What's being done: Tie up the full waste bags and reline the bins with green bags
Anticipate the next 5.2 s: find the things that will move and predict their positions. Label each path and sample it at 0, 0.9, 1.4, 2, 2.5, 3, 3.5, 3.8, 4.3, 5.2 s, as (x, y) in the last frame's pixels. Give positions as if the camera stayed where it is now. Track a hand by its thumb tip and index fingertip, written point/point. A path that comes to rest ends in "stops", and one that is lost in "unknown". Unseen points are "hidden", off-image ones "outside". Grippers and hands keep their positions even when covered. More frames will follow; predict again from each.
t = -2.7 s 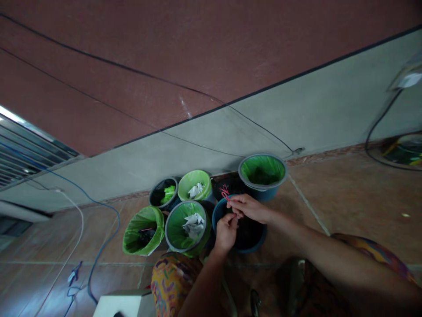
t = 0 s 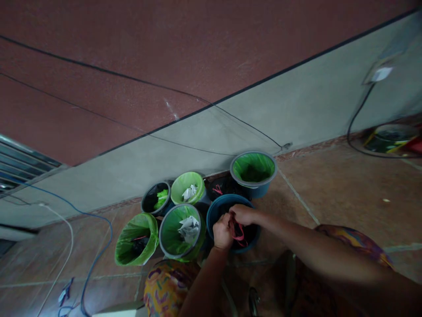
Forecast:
left hand: (233, 223)/(236, 220) (228, 221)/(232, 225) (228, 221)/(232, 225) (226, 224)/(228, 227) (225, 224)/(226, 230) (232, 218)/(230, 218) (234, 218)/(234, 222) (233, 218)/(235, 223) (232, 219)/(230, 220) (225, 218)/(227, 213)
right hand: (236, 221)/(233, 224) (231, 213)/(226, 213) (236, 218)/(232, 222) (246, 208)/(248, 213) (246, 208)/(248, 210) (230, 212)/(231, 217) (229, 210)/(222, 209) (232, 224)/(235, 227) (235, 222)/(236, 222) (234, 217)/(230, 220)

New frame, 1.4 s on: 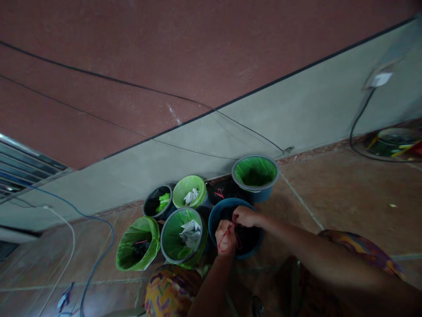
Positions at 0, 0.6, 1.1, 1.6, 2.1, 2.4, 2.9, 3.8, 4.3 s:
left hand: (231, 226)/(234, 230) (228, 229)/(231, 232) (228, 229)/(229, 235) (234, 222)/(233, 222) (236, 223)/(237, 226) (236, 222)/(237, 228) (235, 224)/(232, 225) (228, 223)/(230, 217) (230, 223)/(231, 226)
right hand: (238, 223)/(234, 226) (249, 212)/(251, 217) (249, 212)/(250, 215) (232, 216)/(234, 222) (231, 214)/(225, 213) (235, 229)/(238, 232) (237, 226)/(239, 226) (237, 221)/(232, 224) (236, 222)/(238, 229)

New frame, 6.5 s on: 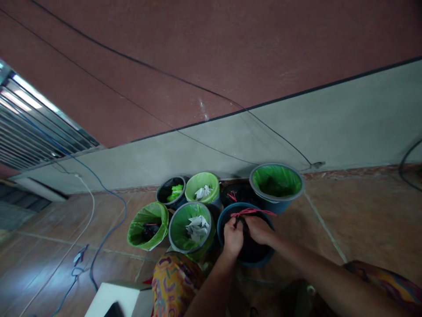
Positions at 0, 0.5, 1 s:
black waste bag with red drawstring: (249, 239) (246, 228) (245, 221)
left hand: (241, 221)/(245, 221) (248, 244)/(229, 220) (234, 221)/(229, 202)
right hand: (247, 224)/(239, 221) (240, 215)/(233, 209) (240, 197)/(239, 197)

